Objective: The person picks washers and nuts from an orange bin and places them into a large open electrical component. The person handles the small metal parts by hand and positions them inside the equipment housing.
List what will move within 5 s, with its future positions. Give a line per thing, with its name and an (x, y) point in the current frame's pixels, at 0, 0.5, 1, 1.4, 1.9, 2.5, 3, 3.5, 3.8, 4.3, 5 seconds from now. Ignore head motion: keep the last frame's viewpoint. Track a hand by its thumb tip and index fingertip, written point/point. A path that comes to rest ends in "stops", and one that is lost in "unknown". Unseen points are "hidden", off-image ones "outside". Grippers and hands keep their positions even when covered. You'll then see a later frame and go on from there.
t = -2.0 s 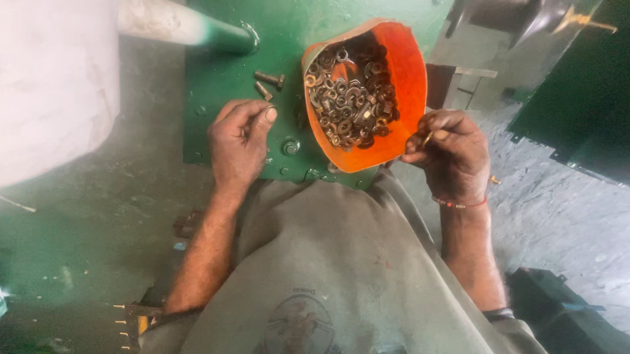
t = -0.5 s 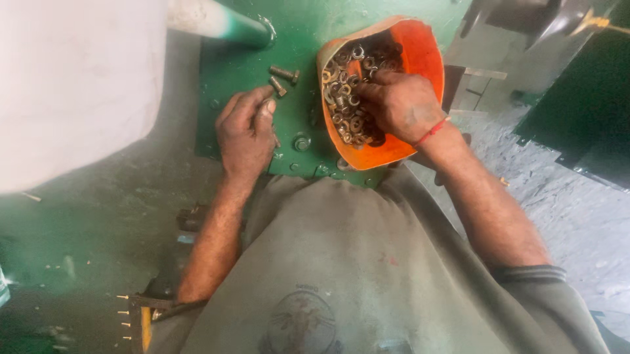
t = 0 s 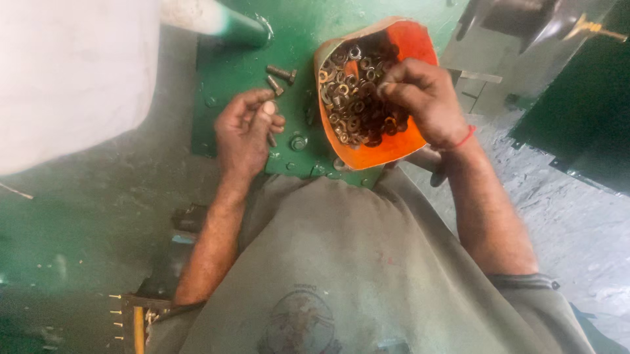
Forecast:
left hand: (272, 107)/(272, 96) (274, 111)/(276, 108) (283, 114)/(285, 111) (280, 113)/(281, 109) (284, 113)/(286, 108) (293, 117)/(295, 114) (310, 120)/(312, 116) (304, 121)/(306, 115) (296, 119)/(297, 114) (294, 117)/(296, 114) (291, 120)/(293, 116)
right hand: (384, 92)/(379, 95) (355, 110)/(348, 96) (363, 94)/(365, 83) (387, 77)/(385, 85) (369, 125)/(360, 110) (393, 98)/(382, 104) (396, 101)/(393, 95) (353, 125)/(355, 110) (362, 130)/(353, 113) (362, 119)/(362, 109) (381, 117)/(377, 116)

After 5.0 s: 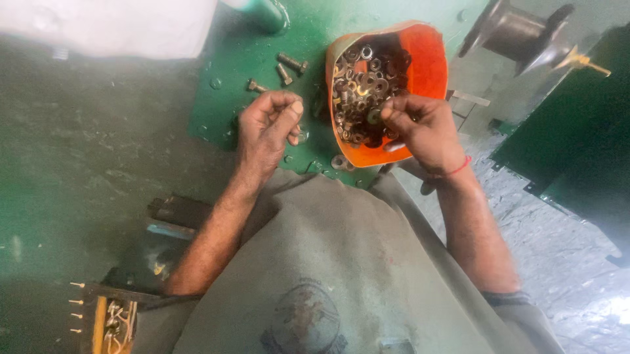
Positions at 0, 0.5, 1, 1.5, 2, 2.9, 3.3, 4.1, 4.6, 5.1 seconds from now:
wide pale flat washer: hidden hidden hidden hidden hidden (393, 149) (386, 146) (384, 119) (384, 119) hidden
split lock washer: hidden hidden hidden hidden hidden (389, 144) (377, 133) (380, 157) hidden hidden
left hand: (298, 109)/(301, 106) (303, 105)/(304, 102) (295, 107)/(296, 104) (292, 102)/(297, 91) (291, 102)/(291, 88) (290, 109)/(295, 99) (292, 109)/(295, 95) (297, 108)/(297, 90) (298, 134)/(320, 128) (258, 117)/(274, 119)
right hand: (386, 117)/(381, 116) (396, 129)/(397, 116) (385, 103)/(380, 85) (372, 95)/(378, 92) (364, 100)/(372, 95) (461, 113)/(378, 107) (439, 123)/(373, 111) (397, 155)/(377, 140) (411, 159)/(387, 144) (386, 115)/(383, 97)

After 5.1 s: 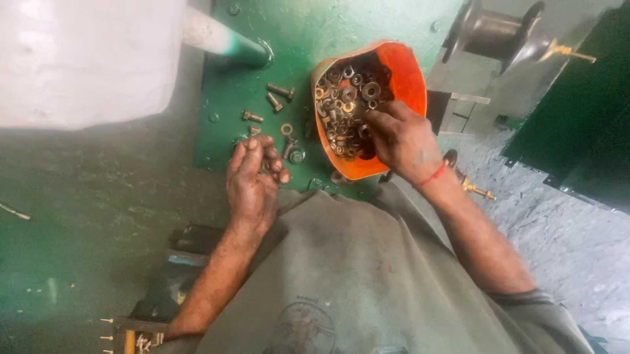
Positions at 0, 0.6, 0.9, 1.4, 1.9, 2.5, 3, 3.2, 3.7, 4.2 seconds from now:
orange plastic bin of nuts and washers: (369, 109) (369, 109) (369, 109) (369, 109) (369, 109) (369, 109) (375, 87) (379, 86) (385, 78) (379, 65)
large steel washer: (266, 167) (142, 184) (179, 165) (249, 154) (294, 147) hidden hidden hidden hidden hidden
handful of brass and steel nuts: hidden hidden (357, 123) (404, 109) hidden hidden hidden hidden hidden hidden
left hand: (251, 144)/(266, 144) (102, 171)/(139, 155) (147, 148)/(178, 148) (277, 144)/(278, 148) (326, 142)/(313, 137) (326, 136)/(310, 116) (316, 89)/(316, 65) (312, 77)/(323, 49) (325, 93)/(312, 67) (304, 87)/(320, 50)
right hand: (371, 127)/(365, 111) (358, 106)/(360, 98) (363, 131)/(363, 91) (401, 109)/(396, 102) (356, 158)/(345, 143) (346, 109)/(337, 85) (368, 69)/(362, 48) (371, 115)/(348, 98) (381, 108)/(370, 93) (386, 88)/(374, 74)

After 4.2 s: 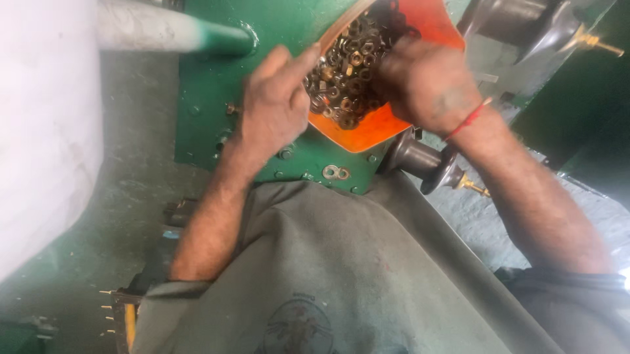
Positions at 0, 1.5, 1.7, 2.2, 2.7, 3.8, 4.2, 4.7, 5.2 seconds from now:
orange plastic bin of nuts and washers: (382, 67) (376, 70) (376, 70) (376, 70) (376, 70) (376, 70) (379, 67) (384, 94) (384, 92)
large steel washer: hidden (239, 149) (238, 149) (243, 148) (284, 144) hidden hidden hidden hidden
left hand: (297, 87)/(315, 46) (260, 125)/(259, 115) (260, 127)/(259, 117) (266, 126)/(265, 115) (307, 123)/(307, 120) (306, 122)/(303, 123) (320, 125)/(303, 124) (315, 119)/(304, 116) (292, 124)/(288, 129)
right hand: (388, 90)/(376, 75) (389, 83)/(383, 70) (355, 107)/(351, 103) (334, 120)/(342, 111) (368, 136)/(365, 120) (373, 116)/(360, 114) (379, 115)/(358, 119) (379, 140)/(363, 136) (384, 119)/(371, 107)

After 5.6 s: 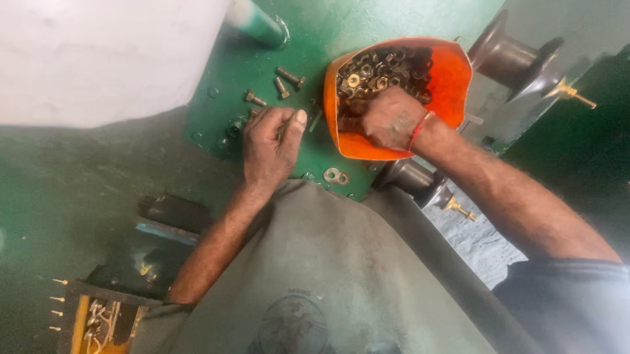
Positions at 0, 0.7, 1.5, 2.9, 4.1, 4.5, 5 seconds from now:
large steel washer: hidden hidden (318, 139) (322, 139) (288, 121) (293, 120) (293, 123)
handful of brass and steel nuts: hidden (381, 122) (371, 176) (376, 179) hidden hidden hidden
bunch of small nuts and lock washers: hidden hidden (337, 165) (336, 162) (290, 143) (302, 143) (299, 145)
left hand: (302, 117)/(295, 122) (297, 126)/(300, 130) (311, 131)/(335, 114) (317, 128)/(340, 113) (282, 115)/(300, 98) (290, 114)/(307, 97) (289, 116)/(306, 98)
right hand: (364, 127)/(337, 124) (367, 131)/(367, 122) (340, 187)/(350, 147) (387, 181)/(373, 150) (448, 138)/(444, 122) (357, 125)/(346, 110) (380, 129)/(378, 119)

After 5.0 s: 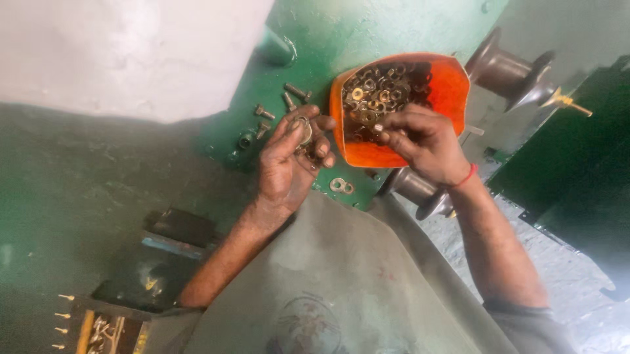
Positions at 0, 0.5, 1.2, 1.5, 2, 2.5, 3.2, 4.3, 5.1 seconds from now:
large steel washer: (301, 131) (297, 130) (293, 129) (294, 128) (290, 128) (290, 128) (314, 134) (308, 135) (299, 131)
bunch of small nuts and lock washers: (307, 151) (304, 151) (301, 150) (304, 148) (302, 148) (301, 151) (324, 154) (317, 154) (309, 151)
left hand: (297, 124)/(313, 107) (293, 123)/(309, 107) (286, 122)/(303, 106) (290, 120)/(306, 103) (284, 121)/(301, 104) (285, 122)/(301, 107) (312, 128)/(329, 114) (304, 127)/(321, 114) (294, 123)/(310, 110)
right hand: (384, 136)/(381, 126) (409, 117)/(413, 99) (380, 136)/(359, 114) (373, 115)/(367, 97) (371, 118)/(366, 104) (378, 124)/(373, 113) (366, 176)/(373, 156) (395, 187)/(408, 125) (422, 130)/(426, 120)

